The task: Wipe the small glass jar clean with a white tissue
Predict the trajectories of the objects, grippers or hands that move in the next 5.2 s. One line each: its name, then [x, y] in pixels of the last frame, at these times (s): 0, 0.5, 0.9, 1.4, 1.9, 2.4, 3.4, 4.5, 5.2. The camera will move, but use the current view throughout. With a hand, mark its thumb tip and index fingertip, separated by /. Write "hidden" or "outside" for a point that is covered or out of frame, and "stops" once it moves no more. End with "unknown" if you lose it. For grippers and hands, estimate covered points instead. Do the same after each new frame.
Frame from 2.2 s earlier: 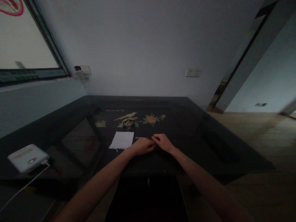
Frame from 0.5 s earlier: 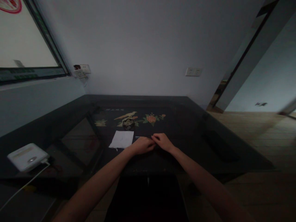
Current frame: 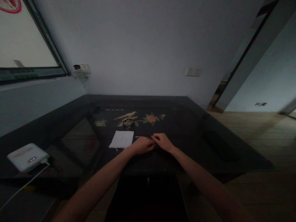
small glass jar: [128, 125] [128, 125] [128, 125] [128, 125] [128, 125] [128, 125] [128, 125] hidden [136, 125]
white tissue: [122, 139] [122, 139] [122, 139] [122, 139] [122, 139] [122, 139] [122, 139] [122, 139] [137, 143]
left hand: [153, 146]/[152, 148] [154, 146]/[152, 148] [154, 146]/[152, 148] [154, 146]/[152, 148] [154, 146]/[152, 148] [154, 146]/[152, 148] [154, 146]/[152, 149] [121, 129]/[121, 129] [133, 138]/[131, 135]

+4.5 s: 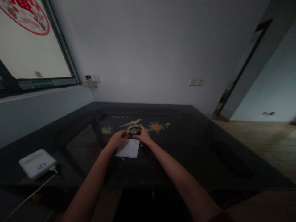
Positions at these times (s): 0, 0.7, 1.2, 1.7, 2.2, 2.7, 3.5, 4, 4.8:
small glass jar: hidden [142, 133] [163, 136] [160, 136] [162, 136] [155, 132] [155, 131] [157, 134] [155, 132]
white tissue: [128, 148] [143, 153] [165, 155] [165, 156] [165, 156] [165, 156] [163, 149] [166, 141] [159, 136]
left hand: [127, 137]/[127, 137] [139, 147]/[137, 144] [160, 149]/[156, 144] [158, 144]/[156, 129] [162, 145]/[159, 127] [157, 140]/[153, 124] [156, 139]/[152, 124] [157, 140]/[155, 126] [155, 139]/[155, 126]

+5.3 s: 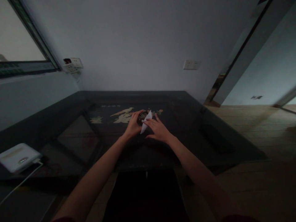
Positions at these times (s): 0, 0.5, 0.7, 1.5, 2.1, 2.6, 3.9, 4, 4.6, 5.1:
white tissue: [147, 122] [149, 122] [160, 112] [148, 123] [148, 122] [146, 121] [150, 125] [150, 125] [150, 123] [152, 122]
right hand: [145, 137]/[142, 123] [153, 126]/[145, 117] [163, 119]/[158, 109] [144, 130]/[142, 125] [147, 130]/[142, 123] [152, 128]/[142, 120] [146, 135]/[144, 125] [145, 136]/[144, 127] [146, 134]/[143, 126] [147, 133]/[143, 126]

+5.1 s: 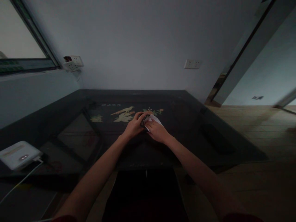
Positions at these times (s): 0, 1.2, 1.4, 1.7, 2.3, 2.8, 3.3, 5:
left hand: [143, 127]/[147, 114] [146, 128]/[146, 112] [147, 127]/[145, 111] [146, 128]/[146, 110] [142, 119]/[147, 115] [144, 120]/[145, 110] [143, 116]/[148, 116] [143, 117]/[147, 119]

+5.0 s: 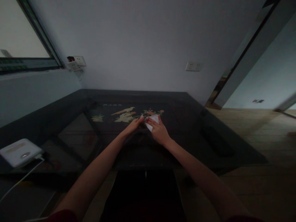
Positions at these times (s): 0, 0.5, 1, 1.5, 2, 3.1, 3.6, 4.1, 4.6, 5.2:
left hand: [143, 118]/[147, 120] [143, 119]/[145, 117] [141, 115]/[148, 118] [147, 122]/[146, 114] [141, 115]/[150, 122] [143, 118]/[146, 111] [141, 116]/[148, 116] [139, 114]/[147, 117] [142, 115]/[150, 120] [145, 118]/[150, 119]
right hand: [150, 129]/[143, 124] [147, 131]/[144, 122] [151, 129]/[143, 124] [145, 130]/[144, 121] [148, 130]/[145, 129] [145, 130]/[145, 124] [145, 131]/[144, 125] [141, 131]/[140, 126] [147, 130]/[146, 130] [144, 130]/[146, 128]

